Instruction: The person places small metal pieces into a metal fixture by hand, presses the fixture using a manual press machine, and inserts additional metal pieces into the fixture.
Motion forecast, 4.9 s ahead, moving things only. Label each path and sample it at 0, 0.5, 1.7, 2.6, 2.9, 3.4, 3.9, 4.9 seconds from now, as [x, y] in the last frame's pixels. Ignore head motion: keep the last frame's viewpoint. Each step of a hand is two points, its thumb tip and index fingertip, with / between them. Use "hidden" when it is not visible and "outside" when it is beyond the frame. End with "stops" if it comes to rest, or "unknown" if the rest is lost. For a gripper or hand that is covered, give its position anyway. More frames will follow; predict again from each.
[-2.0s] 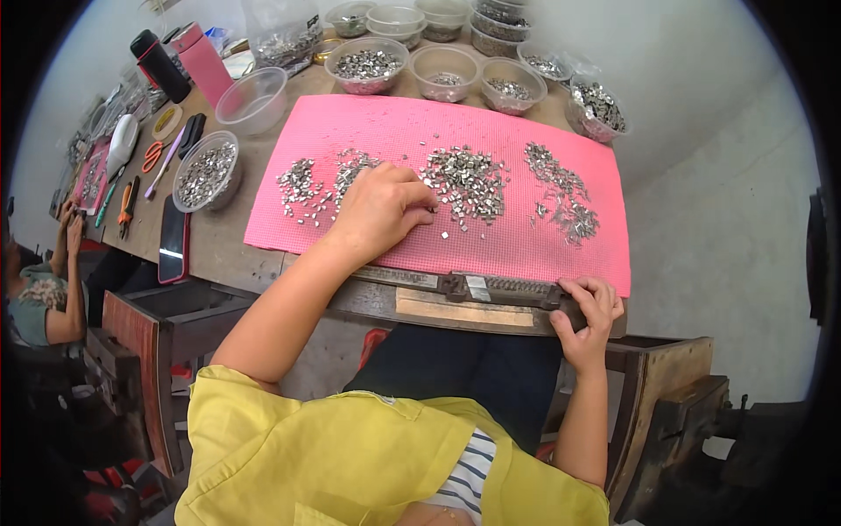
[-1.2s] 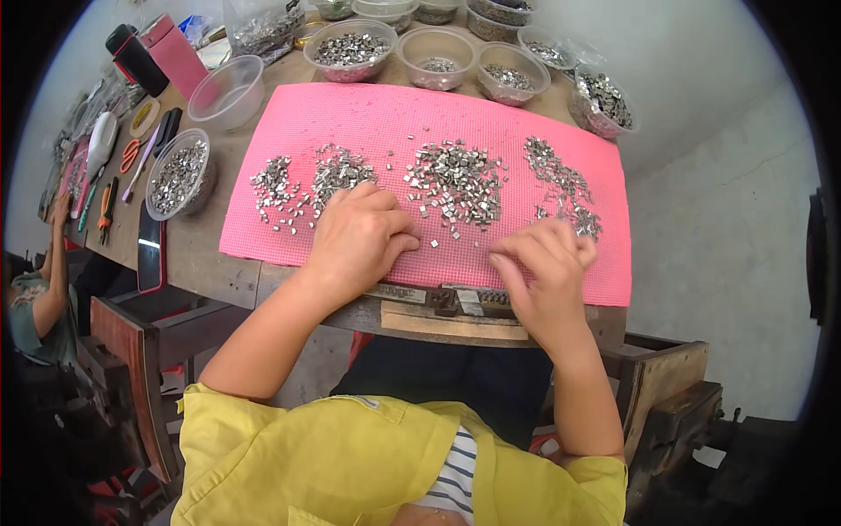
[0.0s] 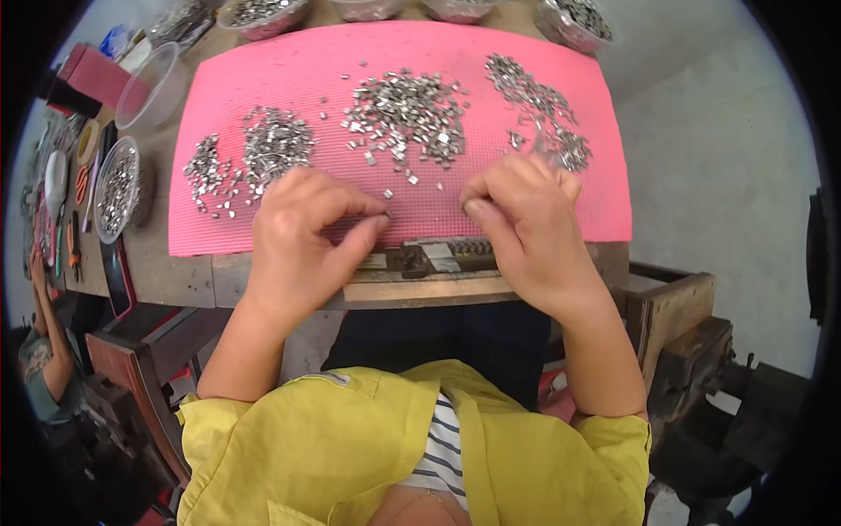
small square metal piece: [388, 214] [462, 248] hidden hidden hidden hidden hidden hidden
small square metal piece: [464, 208] [472, 249] hidden hidden hidden hidden hidden hidden
small square metal piece: hidden hidden hidden hidden [382, 159] [382, 164] [384, 206] [384, 205]
left hand: [374, 225]/[371, 215] [442, 259]/[449, 249] [436, 262]/[445, 231] [368, 162]/[373, 151] [369, 158]/[371, 149] [367, 167]/[371, 156] [369, 210]/[369, 203] [361, 208]/[365, 196]
right hand: [477, 206]/[474, 205] [491, 254]/[483, 245] [469, 258]/[468, 247] [487, 250]/[482, 240] [476, 191]/[476, 185] [443, 168]/[458, 172] [460, 176]/[462, 174] [455, 176]/[458, 168]

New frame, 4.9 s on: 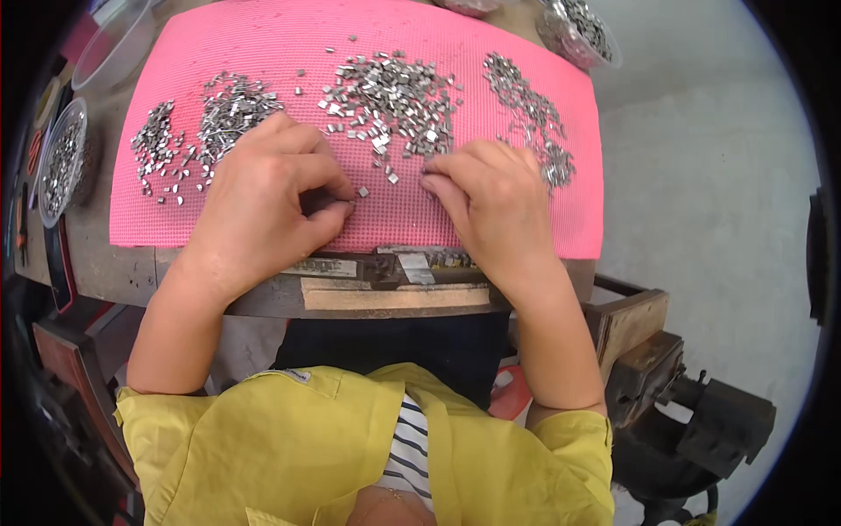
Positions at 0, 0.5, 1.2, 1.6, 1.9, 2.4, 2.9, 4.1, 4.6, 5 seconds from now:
small square metal piece: [352, 204] [398, 251] [454, 261] hidden hidden hidden hidden hidden hidden hidden
small square metal piece: [423, 172] [485, 247] [464, 254] [471, 257] [464, 253] hidden hidden hidden hidden hidden
small square metal piece: [363, 192] [363, 192] [363, 192] [363, 192] [363, 192] [363, 192] [363, 192] [363, 195] [379, 201] [474, 250]
small square metal piece: hidden hidden [391, 178] [391, 178] [391, 178] [391, 178] [391, 178] [388, 169] [458, 191] [510, 260]
left hand: [326, 205]/[332, 193] [373, 251]/[381, 244] [427, 266]/[442, 256] [416, 267]/[436, 250] [414, 263]/[436, 248] [426, 259]/[449, 225] [346, 202]/[348, 173] [348, 200]/[346, 189] [352, 203]/[358, 189] [434, 251]/[449, 239]
right hand: [432, 178]/[437, 170] [494, 248]/[493, 239] [482, 274]/[480, 252] [487, 271]/[490, 259] [469, 266]/[477, 262] [465, 261]/[473, 254] [483, 265]/[486, 250] [413, 178]/[411, 188] [471, 196]/[466, 191] [511, 265]/[510, 255]

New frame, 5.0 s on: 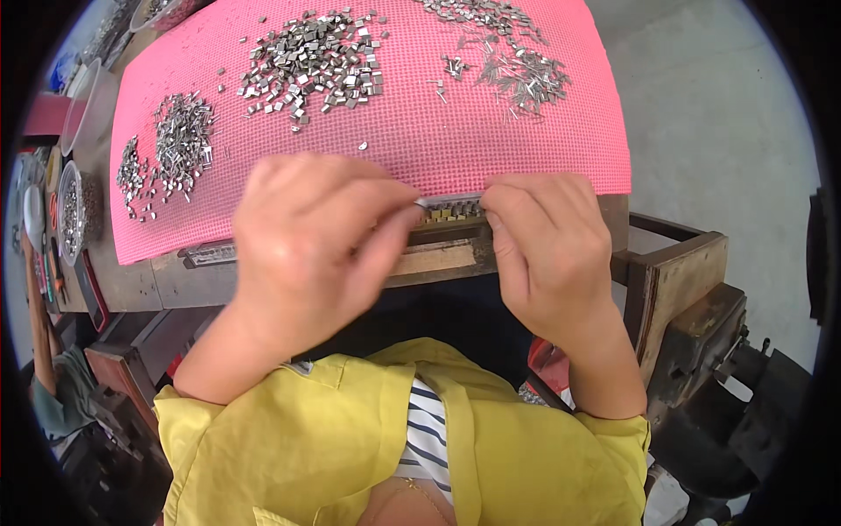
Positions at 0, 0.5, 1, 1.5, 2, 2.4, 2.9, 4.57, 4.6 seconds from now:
hinged metal fixture: [434, 218] [434, 218] [367, 231] [356, 232] [468, 215] [425, 218] [442, 218] [421, 225] [421, 225]
small square metal piece: [420, 203] [463, 209] hidden hidden hidden hidden hidden hidden hidden
left hand: [386, 211]/[393, 194] [431, 225]/[443, 208] [289, 261]/[278, 225] [216, 300]/[175, 305] [423, 237]/[496, 190] [393, 236]/[403, 172] [400, 246]/[410, 202] [398, 154]/[385, 141] [397, 155]/[388, 142]
right hand: [498, 215]/[490, 202] [486, 224]/[485, 203] [479, 220]/[485, 205] [493, 231]/[495, 197] [505, 231]/[539, 175] [494, 273]/[504, 220] [528, 195]/[531, 175] [526, 198]/[529, 180] [522, 202]/[523, 183]

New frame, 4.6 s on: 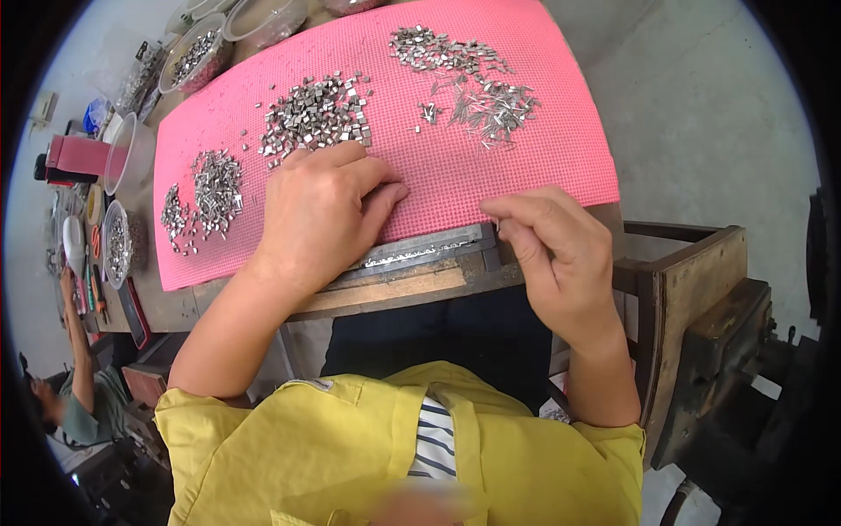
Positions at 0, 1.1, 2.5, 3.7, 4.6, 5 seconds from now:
thin metal pin: hidden hidden hidden [469, 144] [454, 234] [446, 241]
left hand: [393, 192]/[384, 181] [412, 255]/[410, 248] [389, 207]/[395, 180] [419, 178]/[412, 171] [420, 252]/[421, 242] [424, 253]/[424, 240]
right hand: [500, 222]/[495, 204] [479, 240]/[471, 231] [486, 241]/[466, 228] [489, 160]/[477, 143] [471, 244]/[450, 213] [475, 251]/[440, 218]

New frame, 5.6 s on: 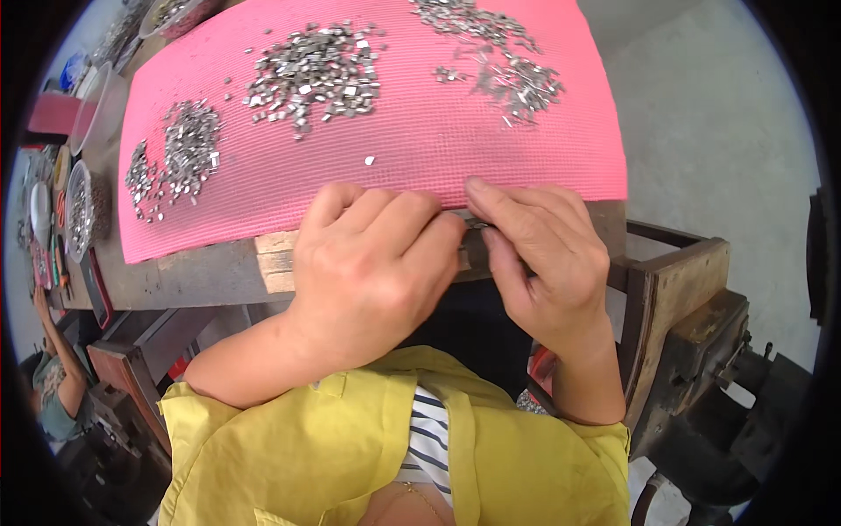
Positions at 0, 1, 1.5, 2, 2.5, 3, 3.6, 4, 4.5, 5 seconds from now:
hinged metal fixture: [473, 234] [385, 239] stops
small narrow metal piece: hidden hidden hidden [239, 226] [224, 223] [256, 223] [371, 239] [384, 238] [386, 234] hidden
small narrow metal piece: hidden hidden hidden [290, 170] [313, 164] [336, 182] [420, 216] [407, 241] [390, 234] hidden
left hand: [430, 241]/[444, 223] [200, 216]/[196, 196] [213, 203]/[207, 190] [230, 238]/[221, 229] [219, 232]/[212, 230] [245, 230]/[237, 224] [353, 246]/[347, 236] [365, 247]/[362, 236] [359, 247]/[357, 229] [241, 215]/[232, 184]
right hand: [497, 234]/[471, 182] [239, 175]/[203, 164] [318, 202]/[277, 187] [307, 166]/[301, 160] [346, 166]/[332, 154] [351, 188]/[346, 175] [432, 217]/[418, 206] [424, 244]/[418, 235] [414, 235]/[403, 228] [411, 244]/[400, 233]

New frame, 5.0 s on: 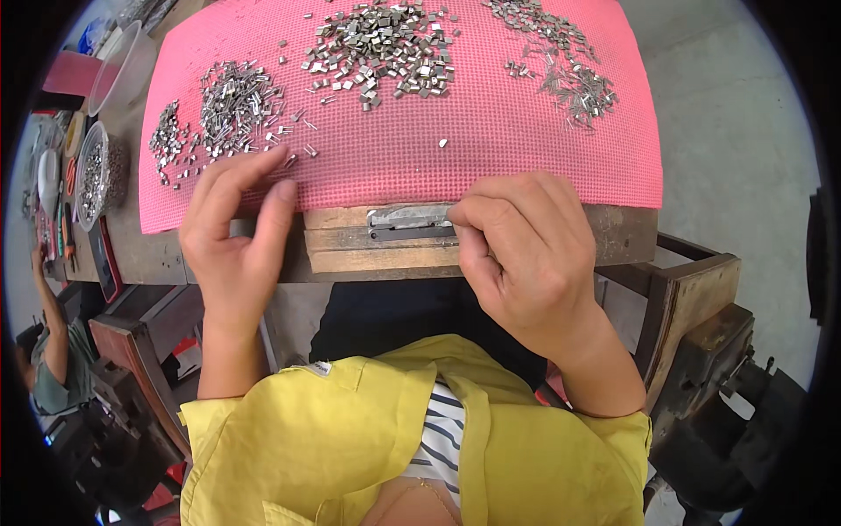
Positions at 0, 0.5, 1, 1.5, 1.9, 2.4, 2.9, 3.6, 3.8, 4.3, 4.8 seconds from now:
small narrow metal piece: hidden [305, 158] [303, 184] [297, 191] [303, 179] [447, 217] [463, 221] hidden hidden hidden hidden
small narrow metal piece: hidden hidden [307, 146] [490, 228] [480, 222] [466, 222] hidden hidden hidden hidden hidden
small narrow metal piece: hidden hidden hidden hidden hidden hidden hidden hidden [289, 131] [291, 157] [314, 163]
small narrow metal piece: hidden hidden hidden hidden hidden hidden hidden [319, 124] [307, 122] [357, 110] [505, 224]
left hand: [284, 188]/[279, 154] [289, 170]/[292, 149] [293, 184]/[273, 179] [283, 197]/[276, 190] [290, 185]/[282, 181] [422, 221]/[424, 211] [436, 225]/[444, 214] [266, 151]/[257, 136] [277, 148]/[272, 139] [280, 163]/[277, 156] [301, 168]/[294, 160]
right hand: [471, 231]/[467, 218] [454, 203]/[427, 184] [331, 149]/[331, 146] [506, 228]/[504, 223] [497, 221]/[494, 214] [487, 227]/[481, 213] [511, 223]/[510, 192] [412, 173]/[397, 159] [326, 118]/[311, 113] [386, 111]/[380, 102] [515, 228]/[519, 224]

